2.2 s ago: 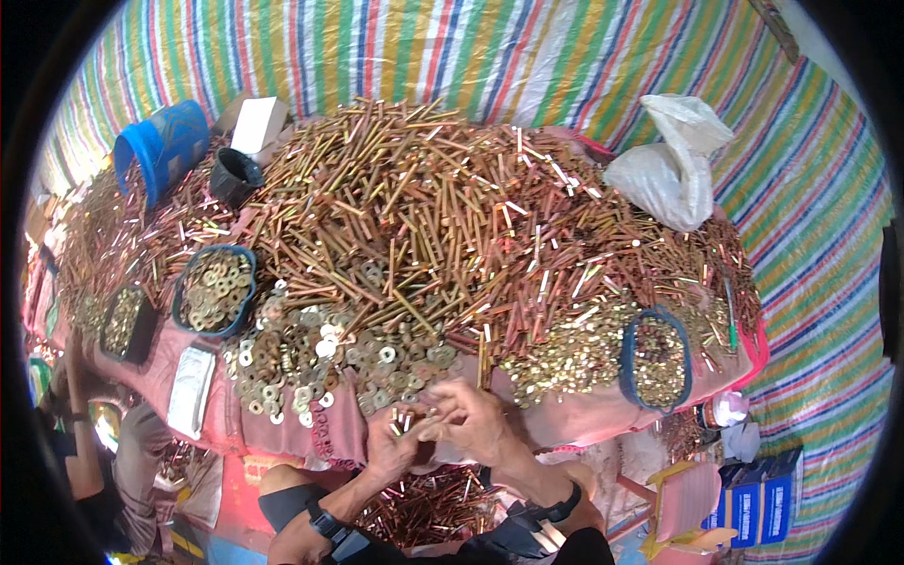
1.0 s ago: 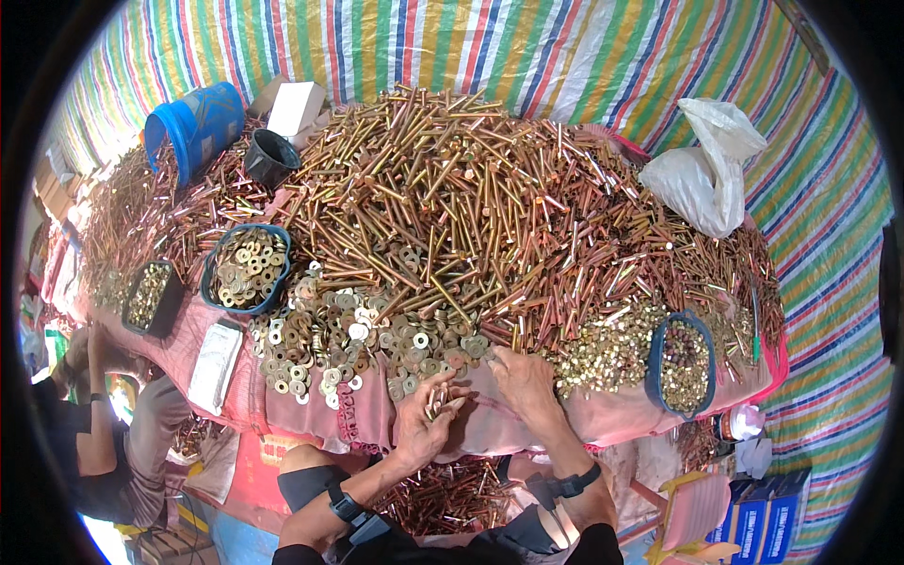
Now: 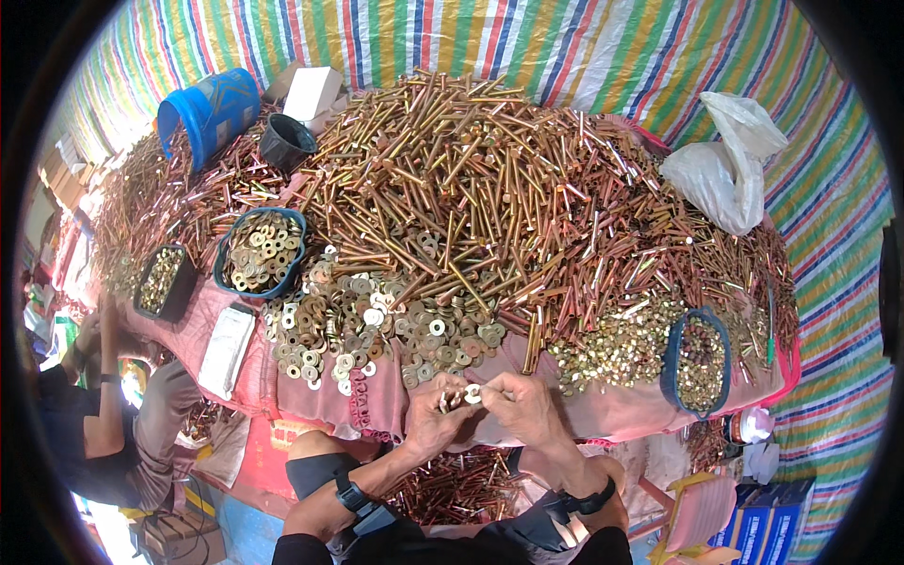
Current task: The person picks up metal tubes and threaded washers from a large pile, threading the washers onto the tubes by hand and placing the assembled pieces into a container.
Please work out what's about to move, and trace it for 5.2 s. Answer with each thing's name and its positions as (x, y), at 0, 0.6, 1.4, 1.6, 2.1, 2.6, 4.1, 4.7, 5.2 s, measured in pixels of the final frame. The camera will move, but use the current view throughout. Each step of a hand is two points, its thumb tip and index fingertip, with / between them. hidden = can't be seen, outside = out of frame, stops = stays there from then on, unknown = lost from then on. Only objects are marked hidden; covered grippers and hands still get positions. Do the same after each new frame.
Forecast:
bunch of metal tubes: (448, 400) (441, 401) (444, 401) (444, 402) (444, 403) (441, 408) (446, 402) (469, 396) (472, 396)
long brass-colored bolt: (530, 352) (525, 350) (490, 393) (487, 392) (472, 397) (463, 400) (445, 399) (451, 405) (460, 407)
right hand: (482, 390)/(487, 396) (523, 355)/(533, 357) (509, 379)/(511, 372) (497, 380)/(502, 361) (461, 404)/(459, 371) (555, 376)/(561, 369) (487, 395)/(478, 377) (500, 385)/(499, 372) (499, 380)/(493, 367)

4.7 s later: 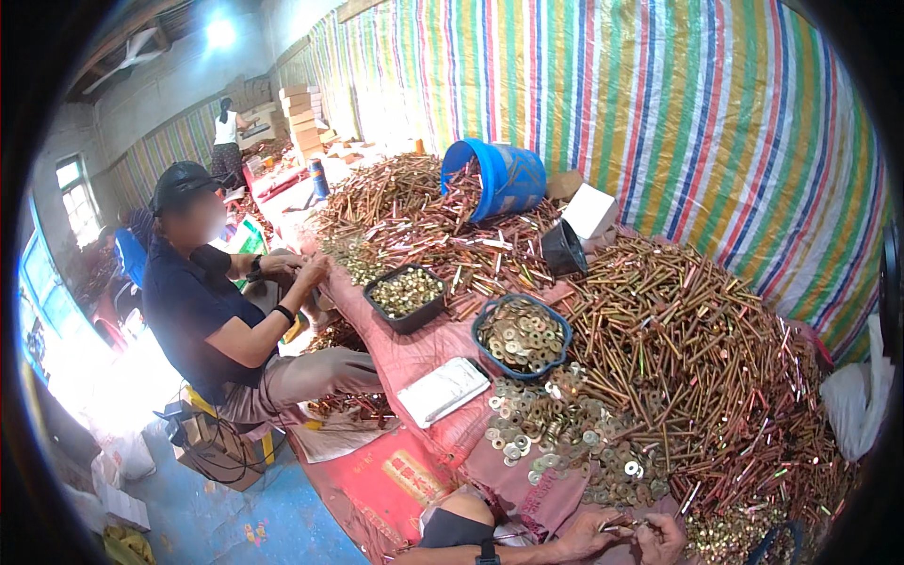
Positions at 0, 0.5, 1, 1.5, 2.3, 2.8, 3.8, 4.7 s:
bunch of metal tubes: (610, 527) (612, 528) (596, 522) (590, 516) (592, 524) stops
left hand: (625, 533)/(628, 525) (622, 532)/(625, 527) (610, 533)/(611, 529) (603, 529)/(602, 525) (606, 536)/(612, 530) (608, 536)/(615, 531) (610, 538)/(613, 533) (610, 528)/(623, 513)
right hand: (643, 528)/(646, 518) (643, 524)/(643, 513) (621, 528)/(632, 521) (619, 528)/(633, 512) (623, 532)/(633, 524) (626, 533)/(638, 526) (621, 535)/(634, 528) (653, 505)/(656, 505)

